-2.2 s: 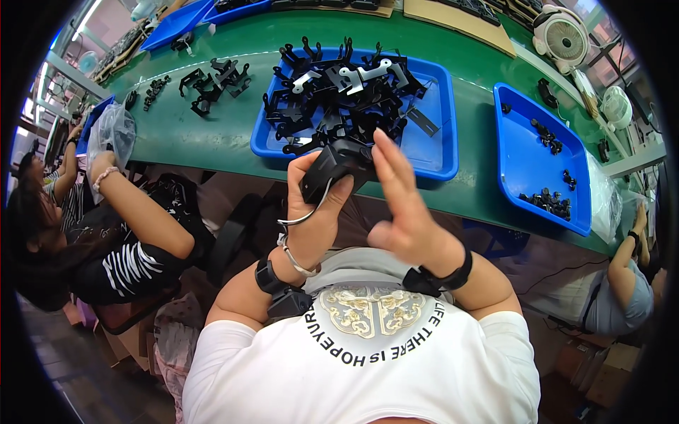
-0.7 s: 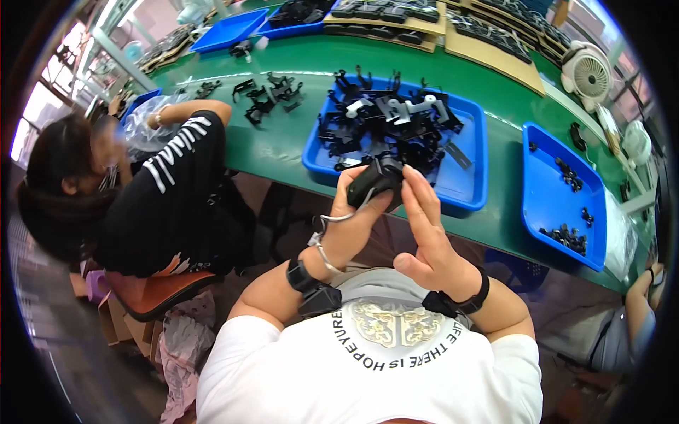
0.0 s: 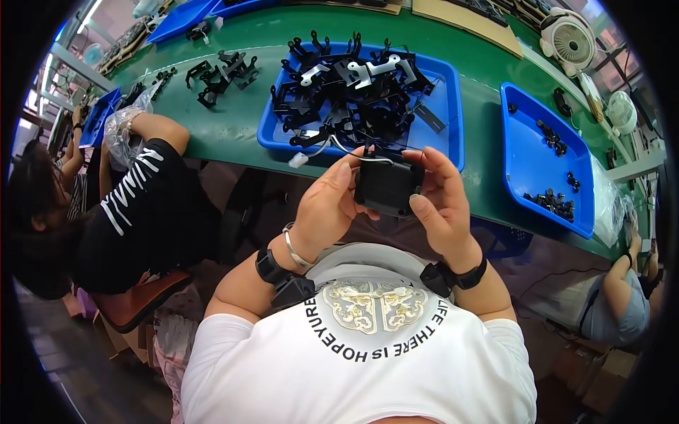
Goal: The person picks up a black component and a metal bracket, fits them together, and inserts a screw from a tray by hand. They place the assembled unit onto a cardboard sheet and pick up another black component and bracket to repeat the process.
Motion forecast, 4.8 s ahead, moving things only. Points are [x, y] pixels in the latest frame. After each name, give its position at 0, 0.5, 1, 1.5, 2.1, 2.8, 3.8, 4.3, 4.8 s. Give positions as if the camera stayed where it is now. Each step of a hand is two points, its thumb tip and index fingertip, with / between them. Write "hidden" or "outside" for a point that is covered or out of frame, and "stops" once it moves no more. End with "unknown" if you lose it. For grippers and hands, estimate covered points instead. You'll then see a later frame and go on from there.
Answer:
black component with bracket and white wire: [386, 185] [394, 186] [385, 184] [377, 184] [489, 47] [519, 70] stops
left hand: [352, 166]/[368, 146] [361, 172]/[373, 149] [354, 167]/[366, 148] [346, 173]/[359, 156] [284, 145]/[284, 129] [165, 139]/[158, 129] [249, 133]/[239, 120] [249, 132]/[238, 119] [251, 127]/[238, 113]
right hand: [415, 198]/[424, 148] [425, 195]/[435, 150] [414, 192]/[414, 155] [406, 192]/[403, 159] [513, 46]/[497, 43] [514, 61]/[519, 61] outside outside outside

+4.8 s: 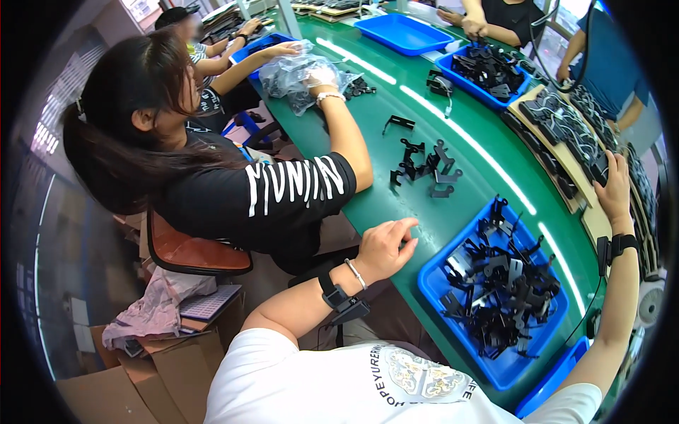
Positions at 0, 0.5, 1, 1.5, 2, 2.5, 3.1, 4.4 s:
black component with white wire: [601, 170] [588, 306] [479, 358] [460, 365] [463, 367] [460, 367] [466, 351] [422, 372]
black slotted metal bracket: [523, 343] [523, 343] [523, 343] [523, 343] [523, 343] [523, 343] [523, 343] [507, 401]
left hand: [414, 240]/[416, 223] [420, 300]/[440, 280] [466, 365]/[490, 326] [457, 352]/[473, 332] [460, 352]/[477, 334] [460, 345]/[470, 338] [453, 365]/[474, 318] [443, 330]/[448, 352]
right hand: [602, 181]/[609, 151] [573, 321]/[611, 284] [461, 364]/[513, 346] [442, 380]/[484, 356] [444, 376]/[486, 363] [442, 376]/[486, 361] [460, 374]/[499, 361] [521, 406]/[541, 389]

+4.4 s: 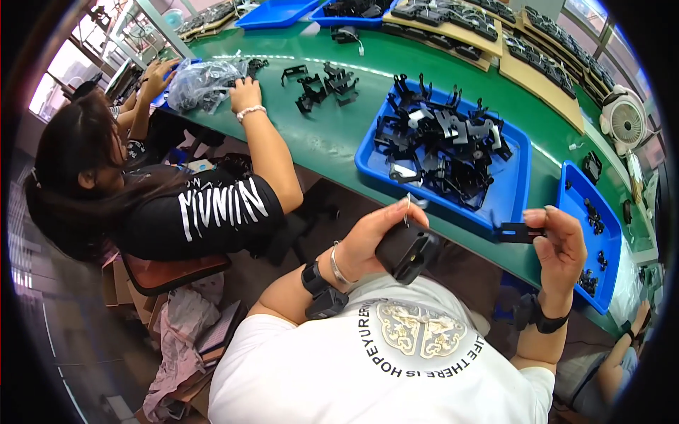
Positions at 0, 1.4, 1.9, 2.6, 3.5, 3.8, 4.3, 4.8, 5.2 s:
black component with white wire: [407, 251] [419, 249] [419, 249] [432, 195] [383, 185] [386, 184] [370, 190] [356, 214] [394, 231]
black slotted metal bracket: [518, 231] [461, 266] [443, 265] [452, 211] [394, 212] [391, 216] [366, 213] [337, 223] [367, 228]
left hand: [398, 196]/[421, 218] [427, 256]/[430, 224] [429, 246]/[428, 213] [414, 209]/[416, 184] [372, 168]/[381, 159] [376, 166]/[383, 158] [342, 171]/[375, 170] [343, 199]/[379, 198] [379, 206]/[412, 210]
right hand: [540, 233]/[547, 201] [459, 242]/[453, 233] [437, 235]/[435, 231] [453, 178]/[454, 177] [505, 87]/[496, 50] [497, 163]/[492, 129] [509, 177]/[510, 166] [584, 191]/[586, 186] [570, 180]/[571, 165]

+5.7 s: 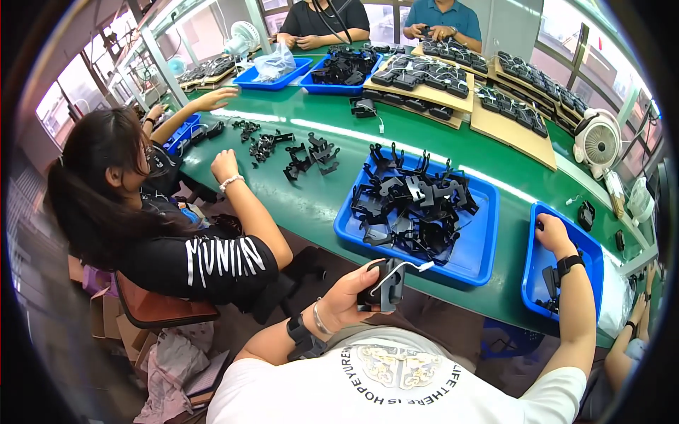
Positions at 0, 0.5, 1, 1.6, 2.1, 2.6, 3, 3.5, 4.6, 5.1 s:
black component with white wire: [380, 285] [383, 281] [395, 277] [382, 274] [385, 275] [390, 277] [388, 277] [399, 273] [407, 260] [400, 267]
black slotted metal bracket: [388, 294] [394, 292] [409, 289] [385, 302] [386, 302] [388, 304] [385, 303] hidden [417, 282] [410, 288]
small black screw: [540, 225] [516, 246] [462, 284] [412, 288] [411, 282] [417, 280] [413, 280] [429, 271] hidden [429, 273]
left hand: [370, 267]/[393, 268] [376, 263]/[396, 261] [387, 265]/[402, 258] [388, 277]/[379, 250] [393, 275]/[384, 253] [398, 276]/[390, 256] [394, 277]/[388, 254] [404, 282]/[398, 252] [405, 276]/[398, 235] [402, 282]/[396, 243]
right hand: [538, 230]/[538, 223] [556, 224]/[559, 224] [462, 293]/[463, 278] [418, 294]/[415, 278] [417, 288]/[417, 276] [415, 290]/[420, 276] [414, 285]/[418, 273] [421, 273]/[424, 274] [422, 279]/[438, 263] [417, 290]/[434, 259]

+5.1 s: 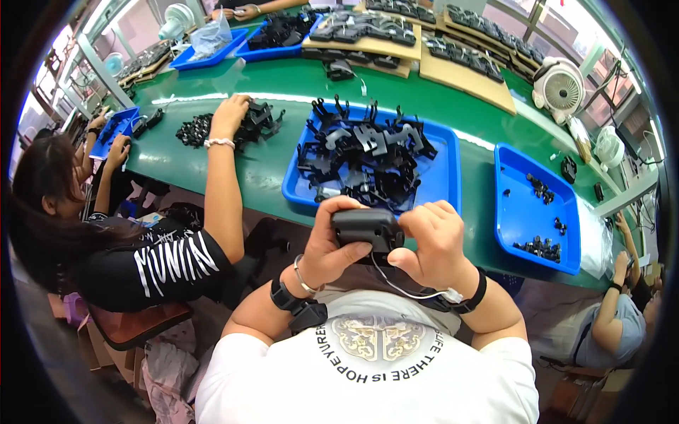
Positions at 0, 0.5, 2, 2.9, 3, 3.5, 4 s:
black component with white wire: [364, 229] [360, 227] [345, 220] [339, 212] [344, 214] [360, 221] [370, 240]
black slotted metal bracket: [379, 252] [372, 257] [362, 249] [356, 243] [362, 243] [371, 257] [375, 274]
small black screw: [399, 232] hidden hidden hidden hidden [392, 211] hidden
left hand: [369, 246]/[355, 202] [359, 243]/[349, 201] [353, 230]/[329, 200] [350, 224]/[324, 196] [352, 224]/[325, 196] [368, 230]/[350, 199] [378, 253]/[366, 219]
right hand: [387, 254]/[402, 216] [389, 266]/[394, 207] [383, 274]/[389, 215] [368, 292]/[368, 225] [371, 264]/[374, 209] [409, 232]/[405, 195] [404, 245]/[402, 218]

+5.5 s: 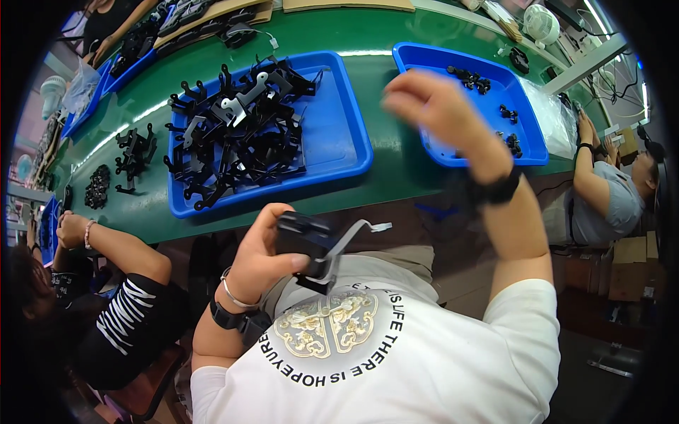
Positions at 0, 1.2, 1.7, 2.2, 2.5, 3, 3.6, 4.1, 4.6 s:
black component with white wire: [308, 244] [258, 227] [268, 224] [262, 226] [258, 231] [258, 239] [256, 232] [251, 227] [256, 224]
black slotted metal bracket: [317, 280] [265, 195] [259, 193] [251, 202] [245, 218] [239, 240] [239, 234] [241, 226] [238, 217]
small black screw: hidden [318, 208] [319, 203] [315, 206] [311, 212] [301, 222] [297, 220] [296, 213] [296, 206]
left hand: [306, 264]/[300, 211] [262, 227]/[270, 203] [283, 230]/[264, 195] [277, 233]/[251, 199] [276, 242]/[249, 207] [276, 253]/[242, 214] [283, 249]/[243, 218] [273, 236]/[238, 211] [269, 239]/[244, 200]
right hand: [391, 116]/[389, 104] [308, 227]/[300, 207] [304, 224]/[302, 209] [306, 218]/[311, 212] [297, 227]/[303, 212] [295, 246]/[296, 202] [282, 245]/[283, 214] [274, 227]/[282, 218] [295, 227]/[290, 200]

